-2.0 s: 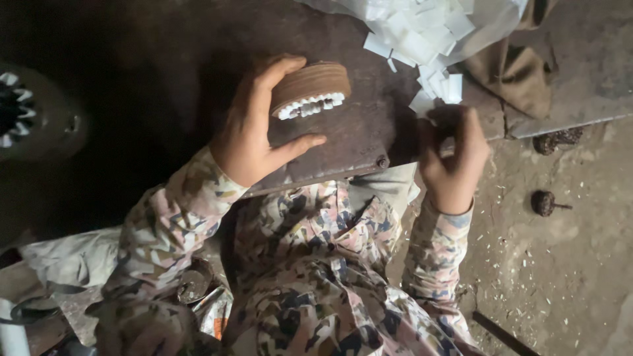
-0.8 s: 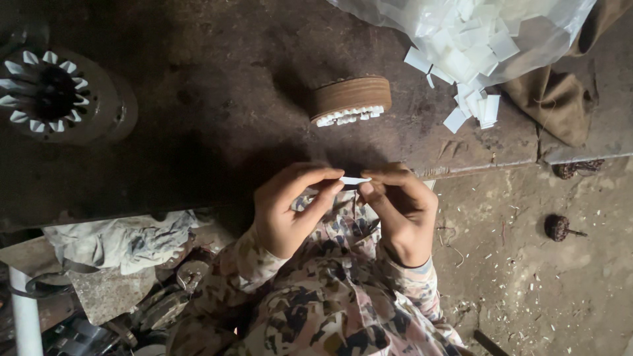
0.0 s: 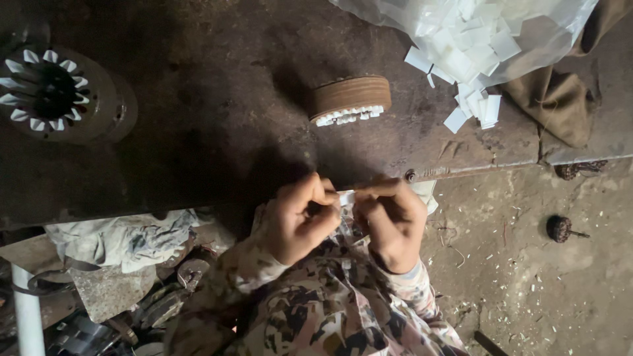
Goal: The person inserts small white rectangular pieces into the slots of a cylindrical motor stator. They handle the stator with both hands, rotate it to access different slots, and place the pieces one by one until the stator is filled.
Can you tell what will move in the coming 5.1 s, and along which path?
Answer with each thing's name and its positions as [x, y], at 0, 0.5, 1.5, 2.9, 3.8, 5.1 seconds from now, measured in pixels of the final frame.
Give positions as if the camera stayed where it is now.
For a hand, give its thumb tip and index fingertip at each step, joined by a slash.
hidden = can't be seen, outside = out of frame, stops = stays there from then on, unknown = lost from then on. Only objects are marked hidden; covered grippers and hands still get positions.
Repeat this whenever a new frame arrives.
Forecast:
brown cylindrical motor stator: [350, 101] [350, 101] [322, 91] [320, 88] [315, 86] [331, 98]
left hand: [339, 205]/[323, 206] [326, 209]/[316, 205] [317, 122]/[292, 74] [317, 120]/[285, 72] [311, 117]/[284, 68] [318, 125]/[310, 68]
right hand: [363, 198]/[363, 194] [340, 217]/[342, 221] [344, 143]/[340, 126] [339, 142]/[334, 118] [338, 135]/[336, 120] [327, 122]/[381, 56]

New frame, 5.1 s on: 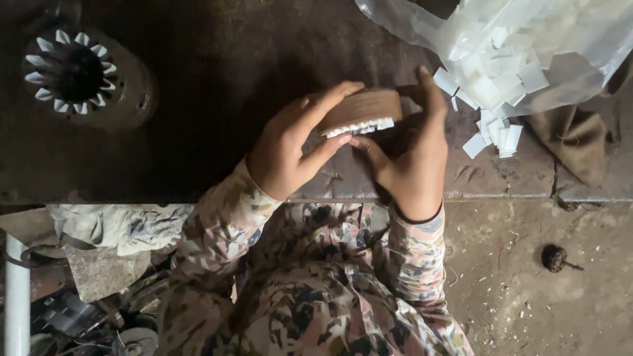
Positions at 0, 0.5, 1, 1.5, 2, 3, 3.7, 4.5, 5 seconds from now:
brown cylindrical motor stator: [361, 113] [360, 116] [358, 114] [358, 114] [362, 109] [375, 114] stops
small white rectangular piece: [474, 146] [474, 146] [474, 146] [474, 146] [474, 146] [465, 184] [385, 212] [352, 222] [359, 154]
left hand: [344, 138]/[348, 82] [350, 144]/[358, 85] [348, 141]/[362, 80] [351, 144]/[358, 79] [352, 133]/[356, 71] [361, 177]/[319, 136] [375, 219]/[370, 212] [347, 227]/[335, 218] [377, 134]/[376, 68]
right hand: [353, 135]/[418, 78] [353, 139]/[400, 73] [346, 135]/[403, 76] [348, 139]/[403, 76] [361, 130]/[409, 68] [462, 209]/[467, 191] [403, 220]/[403, 211] [368, 237]/[366, 218] [363, 166]/[374, 159]

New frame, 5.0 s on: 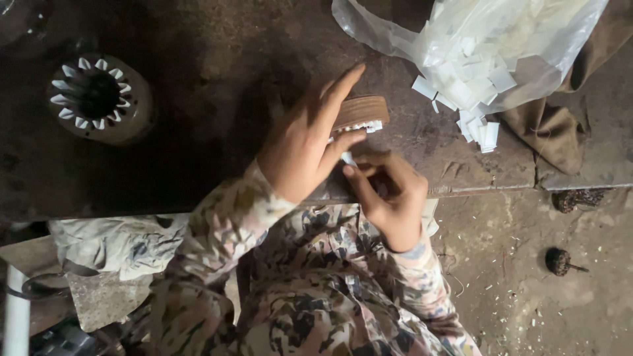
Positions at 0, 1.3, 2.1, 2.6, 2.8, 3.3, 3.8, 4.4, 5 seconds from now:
brown cylindrical motor stator: [358, 114] [322, 107] [328, 113] [327, 125] [331, 123] [340, 122] [339, 121] [345, 111] [342, 123]
left hand: [360, 136]/[354, 77] [326, 127]/[301, 96] [329, 134]/[309, 100] [329, 141]/[308, 105] [332, 139]/[312, 105] [333, 141]/[332, 83] [331, 140]/[332, 86] [336, 139]/[320, 91] [336, 142]/[319, 101]
right hand: [352, 169]/[361, 162] [337, 153]/[346, 136] [346, 148]/[349, 134] [340, 158]/[341, 142] [344, 144]/[365, 140] [341, 142]/[370, 88] [341, 142]/[373, 90] [357, 138]/[385, 91] [492, 159]/[505, 157]

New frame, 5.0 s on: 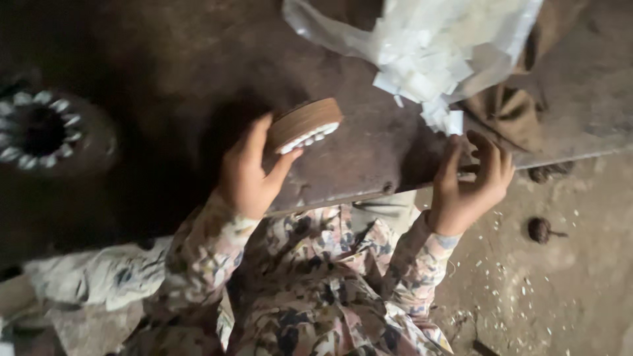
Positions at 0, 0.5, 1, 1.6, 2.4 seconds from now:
small white rectangular piece: hidden hidden [500, 134] [505, 132] [334, 202]
left hand: [300, 147]/[274, 109] [313, 150]/[294, 102] [320, 156]/[283, 95] [304, 195]/[279, 186] [314, 207]/[318, 197]
right hand: [456, 140]/[469, 136] [467, 138]/[485, 141] [510, 144]/[515, 145] [503, 145]/[511, 144] [346, 207]/[348, 195]

